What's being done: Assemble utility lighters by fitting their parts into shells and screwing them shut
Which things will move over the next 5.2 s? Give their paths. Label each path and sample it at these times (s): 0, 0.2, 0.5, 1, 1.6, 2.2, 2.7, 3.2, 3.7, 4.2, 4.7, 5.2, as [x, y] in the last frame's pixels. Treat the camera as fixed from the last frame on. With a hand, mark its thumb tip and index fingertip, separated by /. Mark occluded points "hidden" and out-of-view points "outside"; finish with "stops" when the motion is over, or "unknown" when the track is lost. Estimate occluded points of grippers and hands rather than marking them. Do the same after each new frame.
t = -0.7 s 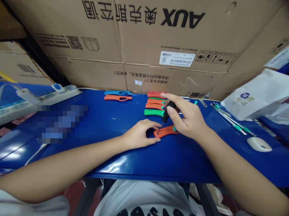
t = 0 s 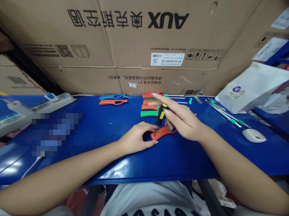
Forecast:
assembled orange utility lighter: [166, 130] [165, 131] [164, 131] [159, 135] [166, 130] stops
right hand: [164, 114]/[151, 101] [157, 122]/[151, 106] [155, 120]/[152, 107] [157, 122]/[143, 111] [162, 115]/[150, 105] [157, 119]/[152, 106] [159, 116]/[152, 108] [160, 115]/[151, 104] [155, 122]/[148, 110] [159, 118]/[150, 106] [158, 118]/[150, 110] [156, 118]/[154, 111]

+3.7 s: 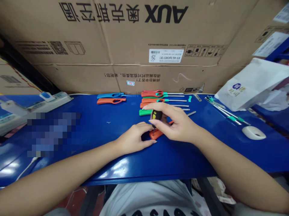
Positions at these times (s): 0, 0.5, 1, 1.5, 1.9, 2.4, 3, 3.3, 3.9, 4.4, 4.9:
black and yellow screwdriver: [156, 117] [158, 118] [157, 118] [160, 116] [162, 116] [156, 118] [160, 117] [158, 119] [187, 90] [205, 93] [206, 111]
assembled orange utility lighter: [162, 131] [163, 130] [164, 130] [164, 130] [164, 130] [162, 130] [161, 131] [163, 129] [163, 128] [168, 122] [158, 98]
left hand: [155, 141]/[157, 134] [155, 142]/[158, 131] [156, 142]/[157, 132] [155, 142]/[157, 132] [155, 142]/[156, 134] [156, 141]/[156, 134] [156, 141]/[156, 134] [156, 141]/[155, 135] [145, 139]/[154, 127] [152, 122]/[156, 120] [148, 101]/[150, 97]
right hand: [153, 122]/[145, 109] [157, 118]/[148, 105] [155, 117]/[147, 109] [154, 118]/[152, 110] [154, 121]/[153, 112] [156, 117]/[143, 105] [153, 121]/[150, 110] [158, 120]/[147, 112] [189, 82]/[195, 80] [201, 98]/[209, 96] [201, 111]/[201, 110]

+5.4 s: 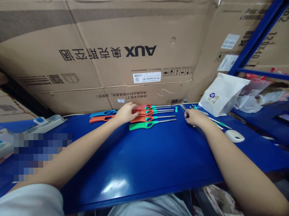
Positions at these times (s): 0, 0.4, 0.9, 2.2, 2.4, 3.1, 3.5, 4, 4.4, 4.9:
black and yellow screwdriver: [191, 120] hidden hidden [173, 123] stops
orange shell half with slot: [99, 119] [111, 117] [106, 120] [133, 136] [136, 134] [139, 158] [146, 164] [140, 155] [136, 150] [137, 151]
plain orange shell half: [99, 121] [111, 118] [106, 121] [137, 144] [137, 146] [137, 144] [137, 144] [137, 139] stops
left hand: [138, 112]/[138, 109] [111, 120]/[113, 115] [107, 123]/[109, 120] [132, 148]/[136, 135] [133, 147]/[136, 137] [134, 142]/[126, 146] [136, 146]/[139, 143] [138, 149]/[141, 141] [136, 148]/[139, 145] [137, 150]/[139, 142]
right hand: [188, 121]/[185, 119] [187, 119]/[184, 117] [176, 113]/[175, 112] [151, 133]/[153, 134] [152, 125]/[157, 128] [157, 144]/[157, 143] [159, 147]/[160, 148] [153, 144]/[152, 138] [152, 143]/[152, 142] [153, 143]/[153, 142]

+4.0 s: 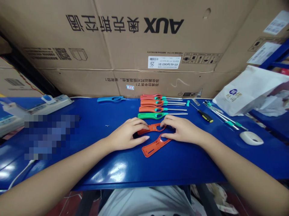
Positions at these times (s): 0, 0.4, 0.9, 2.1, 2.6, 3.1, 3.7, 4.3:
orange shell half with slot: [156, 146] [153, 140] [154, 141] [155, 139] [151, 138] stops
metal nozzle tube with teal collar and wires: [224, 119] [224, 119] [224, 119] [214, 110] [215, 99] [214, 105] [212, 112] [209, 111]
left hand: [148, 138]/[151, 131] [146, 138]/[148, 134] [147, 139]/[149, 132] [145, 144]/[149, 138] [141, 141]/[144, 137] stops
right hand: [163, 136]/[162, 130] [162, 134]/[161, 133] [163, 134]/[162, 133] [214, 114]/[215, 112] [212, 101]/[213, 101] unknown

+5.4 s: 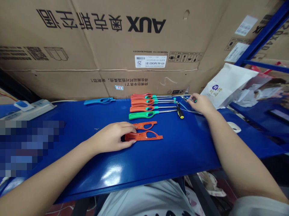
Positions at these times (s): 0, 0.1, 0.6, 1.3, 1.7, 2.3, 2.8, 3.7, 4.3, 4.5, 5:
orange shell half with slot: [144, 137] [144, 137] [143, 136] [137, 139] stops
metal nozzle tube with teal collar and wires: [195, 102] [195, 102] [200, 111] [162, 117] [159, 122] [160, 127] [160, 128] [162, 131] [164, 133] stops
left hand: [133, 141]/[137, 136] [133, 141]/[137, 136] [133, 141]/[136, 136] [138, 133]/[134, 126] [137, 133]/[137, 126] [133, 127]/[136, 124] [135, 128]/[137, 123] [135, 136]/[141, 134] [136, 137]/[140, 137] [135, 138]/[140, 137] [135, 145]/[139, 137]
right hand: [184, 101]/[188, 102] [187, 101]/[190, 102] [188, 113]/[192, 111] [159, 115]/[158, 119] [154, 120]/[155, 126] [152, 133]/[152, 132] [154, 133]/[150, 133] [159, 135]/[154, 136] [159, 138]/[154, 139] [159, 137]/[155, 139] [159, 137]/[159, 141]

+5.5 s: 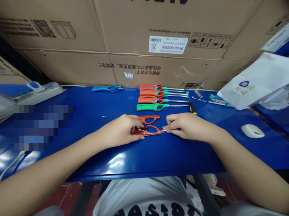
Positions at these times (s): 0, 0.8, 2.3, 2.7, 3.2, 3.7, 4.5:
metal nozzle tube with teal collar and wires: [169, 130] [169, 130] [173, 131] [178, 131] [177, 133] [174, 134] [182, 135]
left hand: [142, 137]/[146, 130] [143, 137]/[145, 130] [147, 137]/[151, 132] [150, 137]/[154, 130] [150, 137]/[150, 134] [149, 136]/[156, 124] [146, 135]/[156, 130]
right hand: [168, 131]/[169, 136] [167, 132]/[162, 134] [157, 136]/[153, 137] [155, 131]/[151, 131] [158, 132]/[149, 133] [160, 125]/[154, 124] unknown

